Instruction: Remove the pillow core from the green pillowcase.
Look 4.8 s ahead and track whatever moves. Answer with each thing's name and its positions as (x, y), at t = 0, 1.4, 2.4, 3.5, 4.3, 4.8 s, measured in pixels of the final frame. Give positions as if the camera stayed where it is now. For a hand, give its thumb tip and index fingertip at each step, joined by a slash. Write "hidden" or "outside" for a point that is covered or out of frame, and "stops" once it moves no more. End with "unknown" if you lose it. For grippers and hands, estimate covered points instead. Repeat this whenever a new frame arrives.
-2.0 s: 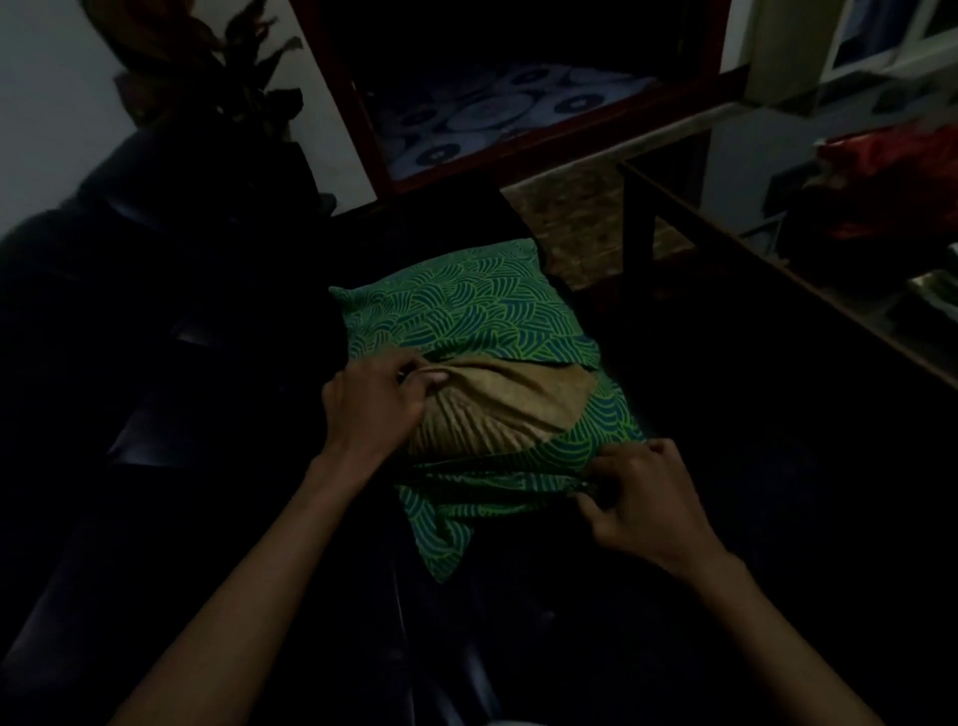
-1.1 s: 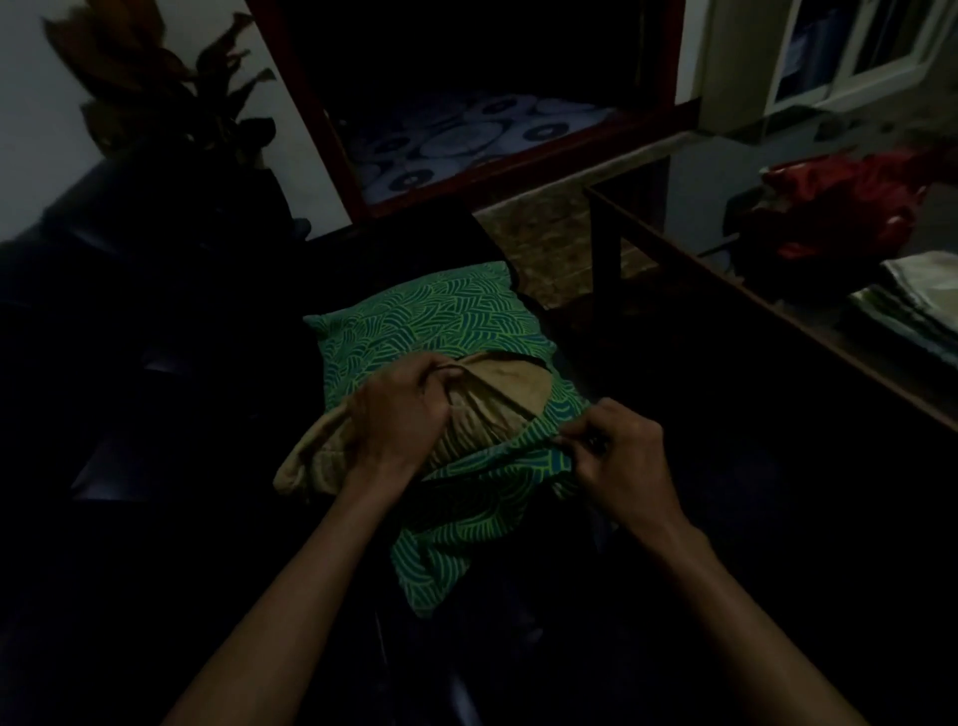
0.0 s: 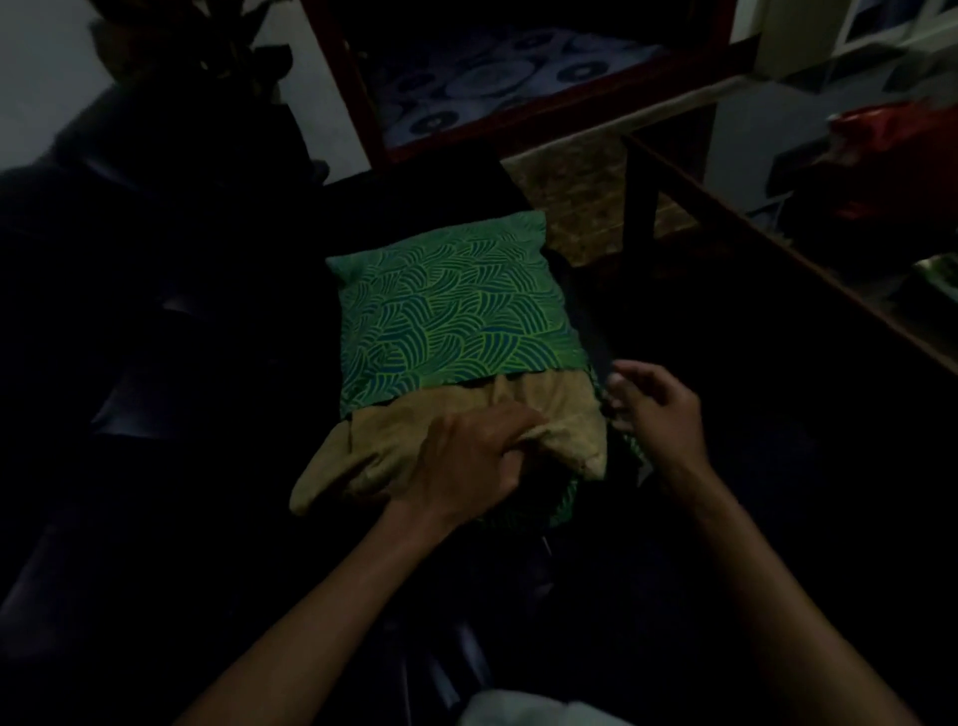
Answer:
green patterned pillowcase: (452, 314) (456, 331) (514, 319) (511, 305) (527, 290) (519, 286)
tan pillow core: (449, 427) (419, 475) (375, 427) (386, 432) (422, 430) (438, 449)
left hand: (515, 450)/(541, 421) (534, 473)/(511, 439) (463, 454)/(458, 414) (460, 449)/(478, 395) (481, 449)/(507, 401) (422, 362)/(396, 333)
right hand: (612, 380)/(609, 371) (577, 350)/(576, 355) (556, 386)/(579, 361) (543, 354)/(543, 348) (582, 347)/(585, 347) (530, 366)/(559, 346)

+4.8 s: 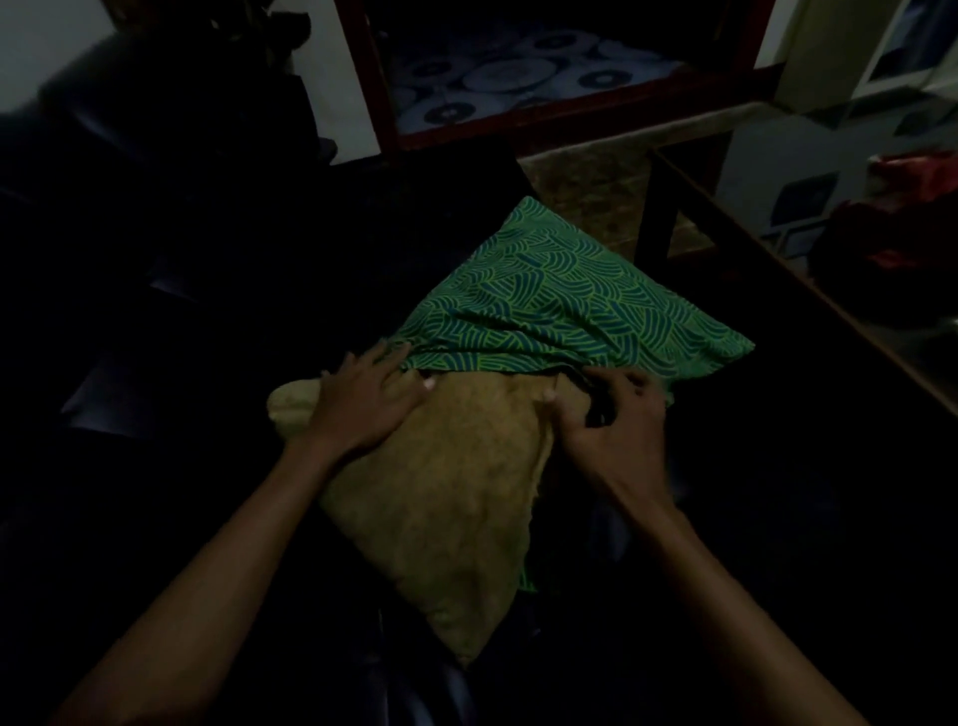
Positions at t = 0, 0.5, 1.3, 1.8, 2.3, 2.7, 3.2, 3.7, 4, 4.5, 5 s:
green patterned pillowcase: (546, 307) (476, 300) (470, 315) (462, 301) (465, 302) (452, 256) (458, 295) (444, 303) (441, 304) (508, 303) (507, 315)
tan pillow core: (442, 472) (532, 465) (620, 425) (592, 425) (600, 434) (570, 416) (580, 448) (572, 472) (564, 470) (443, 480) (414, 508)
left hand: (434, 378)/(406, 341) (454, 419)/(444, 396) (468, 410)/(438, 388) (405, 380)/(403, 383) (437, 394)/(422, 393) (390, 315)/(393, 303) (436, 368)/(425, 362) (409, 385)/(400, 370) (514, 399)/(440, 366) (400, 375)/(395, 350) (505, 428)/(445, 371)
right hand: (552, 395)/(582, 374) (559, 338)/(577, 313) (510, 431)/(529, 395) (570, 454)/(554, 428) (497, 407)/(487, 385) (559, 353)/(530, 327) (461, 401)/(464, 386) (455, 418)/(467, 391) (579, 335)/(612, 302) (494, 453)/(544, 436) (581, 410)/(592, 377)

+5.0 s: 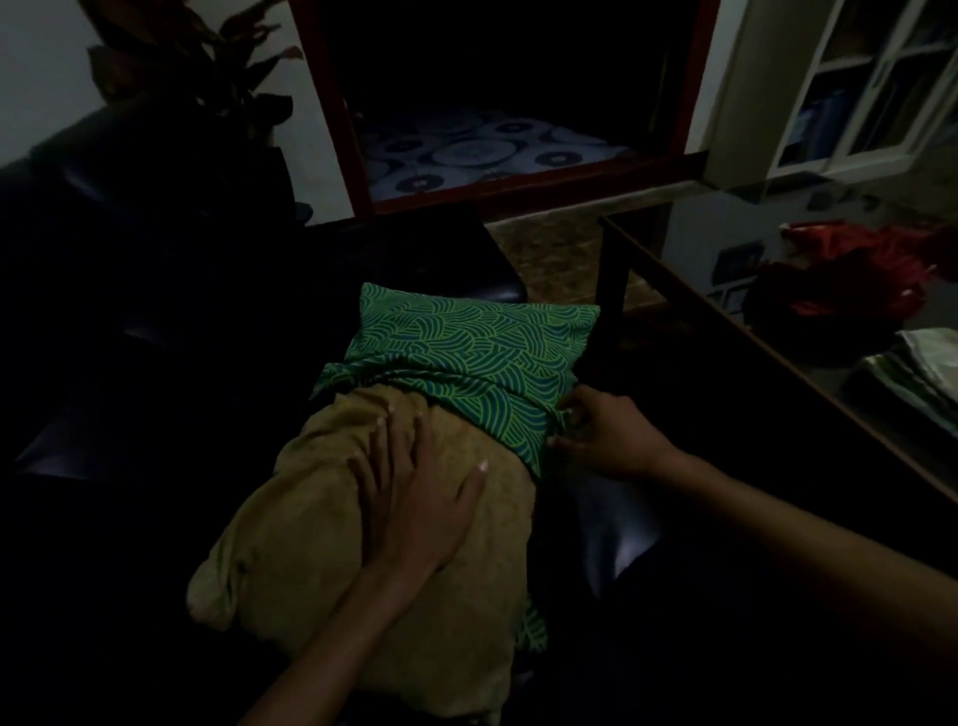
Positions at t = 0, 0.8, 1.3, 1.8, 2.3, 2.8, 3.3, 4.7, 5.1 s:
green patterned pillowcase: (479, 356) (539, 383) (558, 381) (563, 379) (562, 354) (578, 350) (579, 340) (604, 369) (574, 347)
tan pillow core: (389, 546) (375, 509) (383, 503) (384, 502) (410, 493) (403, 475) (448, 477) (451, 567) (458, 551)
left hand: (479, 460)/(421, 408) (467, 474)/(466, 437) (470, 504)/(490, 463) (470, 471)/(477, 447) (491, 388)/(484, 374) (479, 441)/(509, 397) (481, 435)/(522, 398) (524, 457)/(505, 417) (511, 470)/(506, 442)
right hand: (551, 444)/(559, 413) (565, 472)/(573, 471) (594, 476)/(586, 472) (553, 478)/(584, 462) (569, 421)/(579, 421) (570, 409)/(588, 409) (620, 409)/(610, 390) (547, 422)/(552, 407) (613, 387)/(609, 367)

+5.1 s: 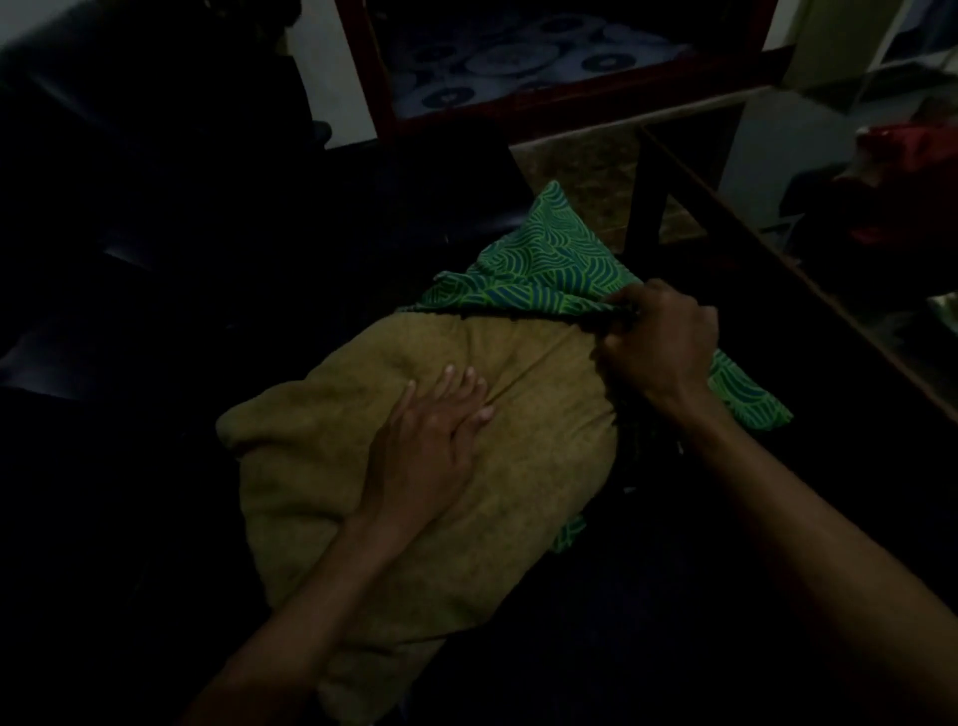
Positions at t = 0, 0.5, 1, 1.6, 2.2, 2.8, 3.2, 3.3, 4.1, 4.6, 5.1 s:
green patterned pillowcase: (566, 277) (575, 285) (565, 257) (598, 146) (567, 190) (573, 153) (702, 154) (726, 162) (572, 178) (547, 223) (567, 249)
tan pillow core: (419, 486) (428, 490) (395, 431) (303, 375) (356, 391) (364, 362) (346, 360) (349, 366) (351, 312) (366, 337) (378, 343)
left hand: (479, 408)/(481, 378) (451, 318)/(406, 307) (374, 223)/(391, 211) (480, 365)/(492, 320) (383, 352)/(410, 303) (392, 327)/(413, 293) (519, 264)/(476, 197) (512, 262)/(495, 226) (486, 286)/(459, 244) (452, 348)/(460, 331) (469, 364)/(482, 360)
right hand: (606, 323)/(605, 301) (553, 348)/(575, 315) (536, 323)/(544, 268) (478, 262)/(482, 194) (583, 162)/(589, 173) (578, 163)/(573, 151) (515, 184)/(553, 156) (545, 180)/(567, 156) (527, 310)/(576, 258) (528, 320)/(545, 303) (557, 337)/(567, 324)

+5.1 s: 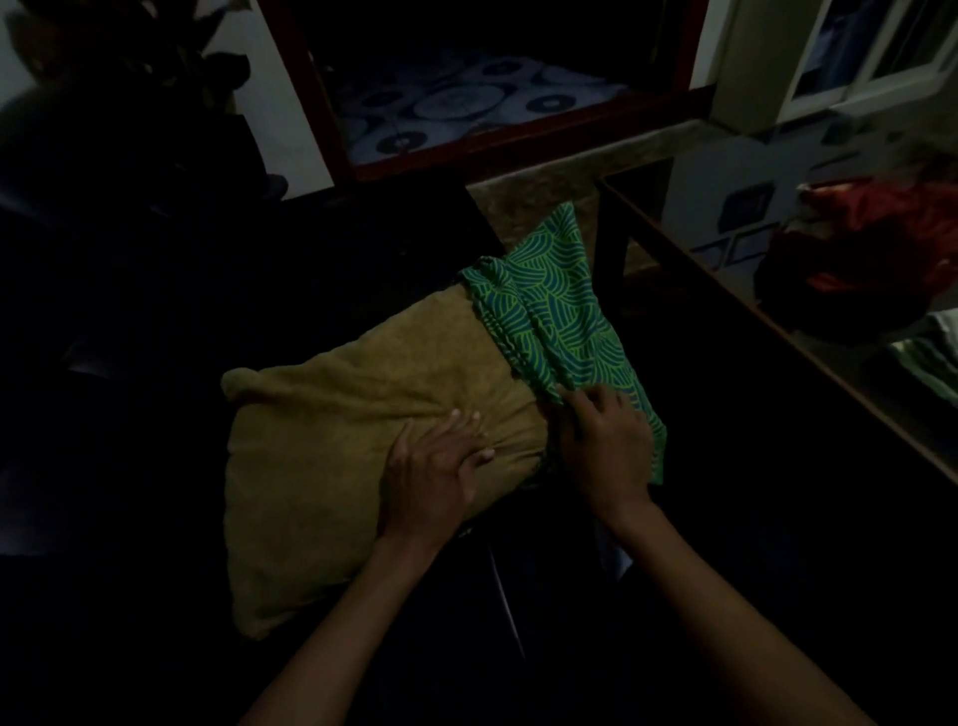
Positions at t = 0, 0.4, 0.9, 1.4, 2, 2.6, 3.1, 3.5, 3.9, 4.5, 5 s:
green patterned pillowcase: (560, 325) (558, 307) (579, 338) (608, 325) (608, 335) (608, 340) (595, 321) (590, 308) (593, 316) (618, 307) (542, 300)
tan pillow core: (382, 442) (396, 440) (379, 421) (394, 448) (420, 466) (415, 475) (429, 488) (432, 509) (447, 507) (430, 537) (428, 539)
left hand: (478, 453)/(489, 445) (471, 439)/(482, 422) (478, 394)/(501, 360) (463, 378)/(493, 347) (574, 463)/(597, 418) (549, 387)/(533, 349) (528, 427)/(527, 404) (539, 435)/(537, 406) (486, 343)/(468, 352) (468, 416)/(462, 437) (461, 392)/(455, 407)
right hand: (559, 412)/(567, 398) (595, 400)/(610, 384) (539, 416)/(597, 380) (639, 410)/(640, 375) (654, 403)/(673, 396) (601, 401)/(616, 388) (651, 388)/(651, 356) (559, 375)/(559, 334) (579, 393)/(573, 351) (502, 336)/(505, 305) (558, 302)/(562, 290)

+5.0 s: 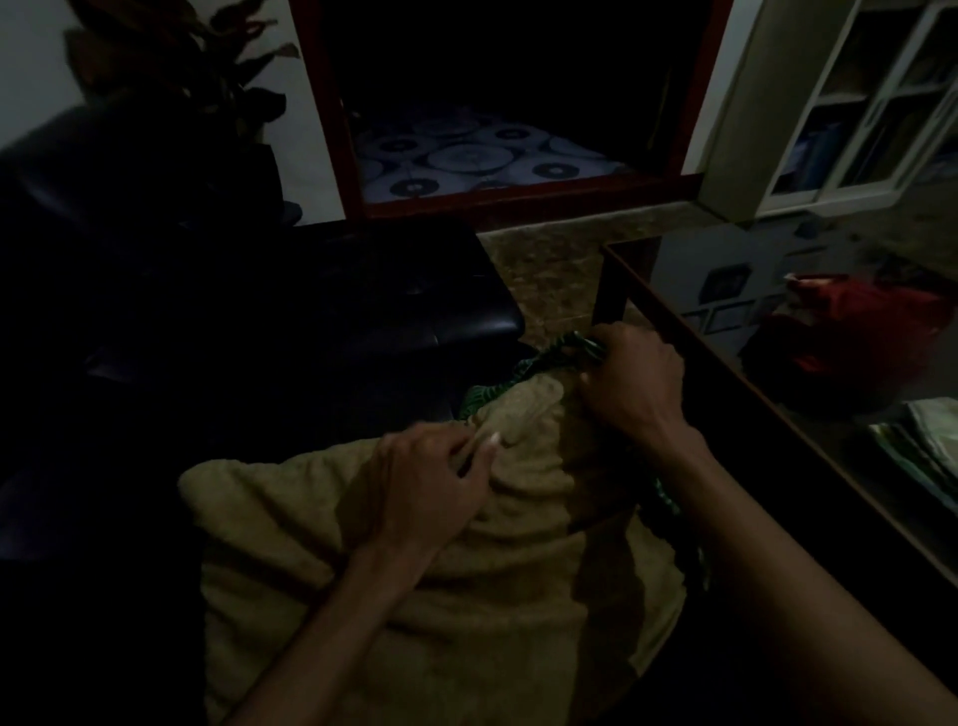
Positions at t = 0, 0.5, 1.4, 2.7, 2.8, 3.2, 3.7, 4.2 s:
green patterned pillowcase: (566, 353) (569, 369) (628, 405) (634, 491) (629, 485) (644, 514) (614, 492) (582, 486)
tan pillow core: (449, 576) (466, 590) (484, 574) (434, 539) (425, 549) (456, 587) (434, 583) (410, 557)
left hand: (492, 433)/(482, 447) (555, 400)/(555, 401) (491, 435)/(467, 434) (362, 377)/(356, 378) (360, 376)/(353, 375) (527, 530)/(478, 452) (460, 426)/(451, 433) (496, 460)/(455, 398)
right hand: (581, 357)/(585, 346) (598, 383)/(594, 351) (582, 435)/(631, 391) (707, 417)/(684, 397) (695, 401)/(678, 382) (542, 479)/(566, 454) (586, 456)/(597, 442) (544, 527)/(557, 453)

